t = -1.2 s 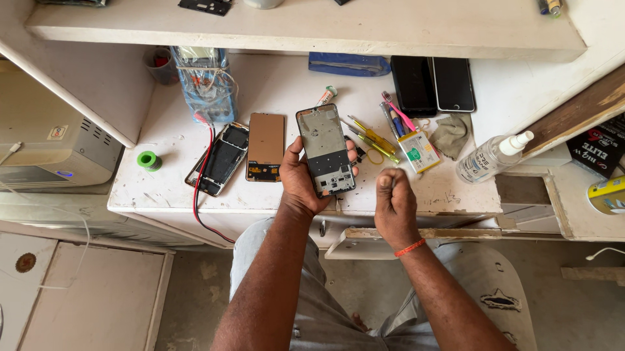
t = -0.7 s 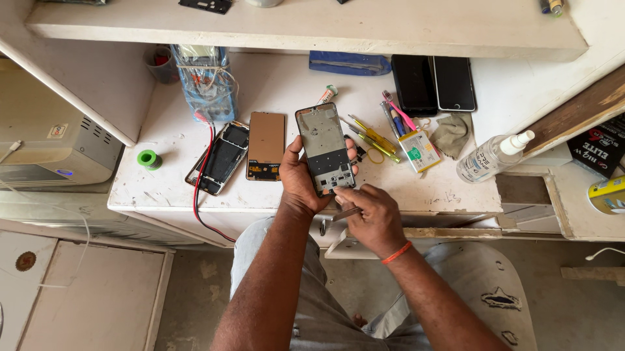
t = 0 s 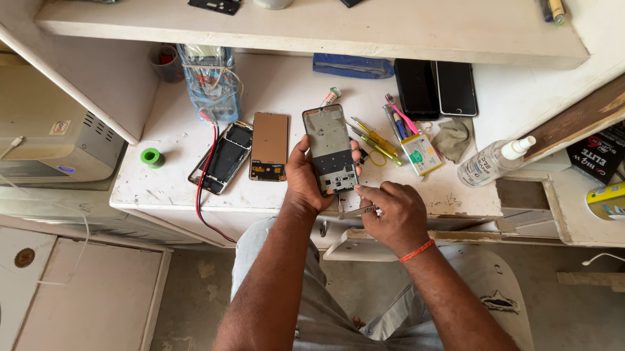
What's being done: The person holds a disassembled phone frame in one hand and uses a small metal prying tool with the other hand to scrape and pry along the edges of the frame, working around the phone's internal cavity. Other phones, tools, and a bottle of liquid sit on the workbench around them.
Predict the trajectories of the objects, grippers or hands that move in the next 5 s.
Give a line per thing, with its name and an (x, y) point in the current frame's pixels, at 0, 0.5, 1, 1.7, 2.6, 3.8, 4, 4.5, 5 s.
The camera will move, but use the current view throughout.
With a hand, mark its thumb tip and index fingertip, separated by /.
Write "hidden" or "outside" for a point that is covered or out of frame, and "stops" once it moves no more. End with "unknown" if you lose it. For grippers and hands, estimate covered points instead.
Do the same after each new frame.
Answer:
disassembled phone frame: (330, 150) (330, 151) (330, 152) (329, 154) (329, 154) (334, 155) (335, 155) (340, 159) (341, 159)
thin metal prying tool: (361, 211) (325, 223) (358, 216) (403, 206) (390, 214) (377, 181) (375, 177) (374, 159) (375, 150)
left hand: (305, 129)/(349, 128) (305, 131)/(347, 127) (303, 131)/(346, 127) (290, 131)/(346, 126) (298, 128)/(345, 127) (308, 128)/(354, 129) (313, 129)/(354, 130) (352, 150)/(362, 151) (355, 151)/(361, 150)
right hand: (367, 200)/(359, 187) (333, 212)/(327, 203) (388, 187)/(380, 176) (384, 197)/(385, 186) (373, 197)/(379, 191) (361, 170)/(364, 160) (361, 165)/(362, 155) (358, 144)/(361, 135) (356, 133)/(361, 126)

